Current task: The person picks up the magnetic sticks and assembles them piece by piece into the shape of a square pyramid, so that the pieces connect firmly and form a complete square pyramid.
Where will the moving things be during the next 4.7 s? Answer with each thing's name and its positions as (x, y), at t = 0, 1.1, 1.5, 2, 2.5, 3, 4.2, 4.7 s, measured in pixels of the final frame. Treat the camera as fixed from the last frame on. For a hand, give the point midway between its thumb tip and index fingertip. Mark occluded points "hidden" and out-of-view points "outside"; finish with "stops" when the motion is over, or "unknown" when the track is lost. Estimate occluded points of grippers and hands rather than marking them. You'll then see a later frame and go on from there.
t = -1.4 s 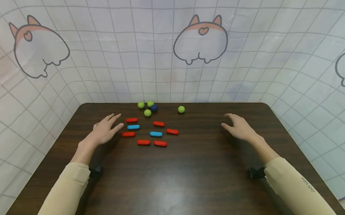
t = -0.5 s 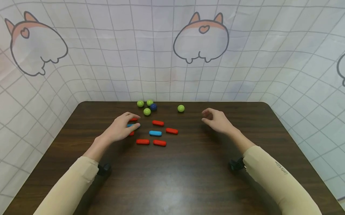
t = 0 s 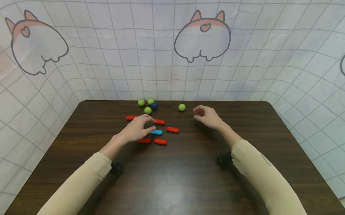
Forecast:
green magnetic ball: (182, 107) (182, 107) (182, 108) (185, 111) (188, 115) (191, 120) (190, 129) (188, 128)
left hand: (156, 125) (171, 126) (173, 128) (173, 128) (173, 128) (172, 128) (177, 128) (177, 127)
right hand: (193, 114) (182, 105) (180, 107) (183, 109) (185, 114) (189, 118) (187, 128) (186, 127)

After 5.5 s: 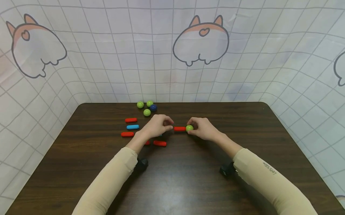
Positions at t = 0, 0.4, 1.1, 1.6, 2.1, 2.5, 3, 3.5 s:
green magnetic ball: (147, 112) (147, 112) (147, 112) (147, 113) (148, 114) (149, 114) (153, 117) (158, 121)
left hand: (173, 125) (163, 118) (150, 111) (149, 110) (150, 111) (150, 112) (155, 114) (160, 119)

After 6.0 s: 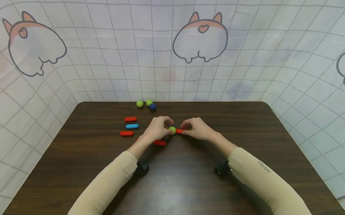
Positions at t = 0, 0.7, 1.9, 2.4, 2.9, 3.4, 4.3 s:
green magnetic ball: hidden (195, 139) (194, 145) (193, 146) (192, 145) (191, 146) (189, 147)
red magnetic stick: (182, 131) (186, 132) (190, 135) (191, 136) (190, 135) (189, 137) (187, 137)
green magnetic ball: (172, 130) (179, 127) (188, 127) (190, 127) (189, 127) (187, 128) (186, 128)
light blue magnetic stick: hidden (158, 134) (156, 133) (158, 133) (163, 130) (169, 129) (175, 130)
left hand: (173, 127) (164, 127) (159, 132) (161, 131) (166, 129) (172, 128) (177, 128)
right hand: (181, 130) (184, 127) (187, 129) (188, 129) (188, 128) (187, 129) (185, 130)

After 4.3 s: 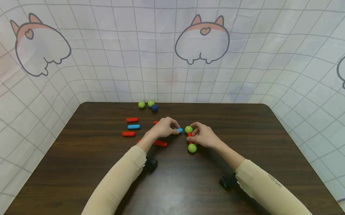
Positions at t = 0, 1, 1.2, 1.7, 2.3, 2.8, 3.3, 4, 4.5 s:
left hand: (179, 129) (180, 128) (178, 128) (172, 127) (159, 115) (148, 109) (142, 105) (143, 106) (144, 109)

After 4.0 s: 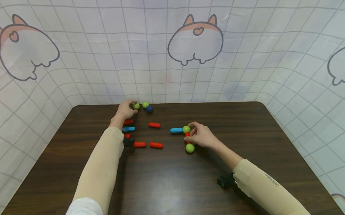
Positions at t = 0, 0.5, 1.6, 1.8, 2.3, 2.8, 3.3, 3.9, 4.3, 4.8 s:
green magnetic ball: (136, 106) (137, 111) (147, 112) (149, 113) (153, 121) (159, 129) (163, 132) (165, 134) stops
left hand: (138, 106) (139, 109) (149, 110) (151, 112) (156, 119) (162, 127) (165, 130) (167, 131) stops

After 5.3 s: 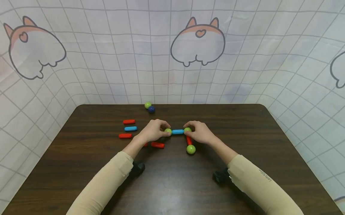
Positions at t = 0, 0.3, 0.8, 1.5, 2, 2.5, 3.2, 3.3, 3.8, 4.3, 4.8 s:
green magnetic ball: (191, 149) (191, 150) (190, 153) (187, 153) (182, 152) (178, 151) (173, 149) stops
red magnetic stick: (189, 140) (189, 140) (191, 143) (192, 145) (190, 146) (188, 147) (184, 148) stops
green magnetic ball: (188, 131) (188, 131) (193, 133) (197, 137) (198, 139) (197, 143) (194, 147) (195, 147) (195, 148) stops
light blue magnetic stick: (178, 131) (178, 131) (183, 132) (188, 132) (190, 132) (191, 135) (191, 137) (192, 137) stops
green magnetic ball: (168, 132) (168, 132) (173, 130) (180, 127) (183, 126) (187, 128) (189, 129) (190, 129) stops
light blue magnetic stick: (130, 129) (130, 129) (130, 129) (131, 128) (132, 128) (131, 128) (133, 128) (134, 128) (145, 127) (158, 128) (169, 131)
left hand: (171, 130) (169, 130) (160, 127) (143, 124) (136, 125) (134, 127) (136, 126) (137, 126) (147, 126) (160, 128) (171, 130)
right hand: (184, 128) (184, 129) (189, 132) (192, 134) (193, 137) (192, 132) (190, 131) (190, 131) (191, 132) stops

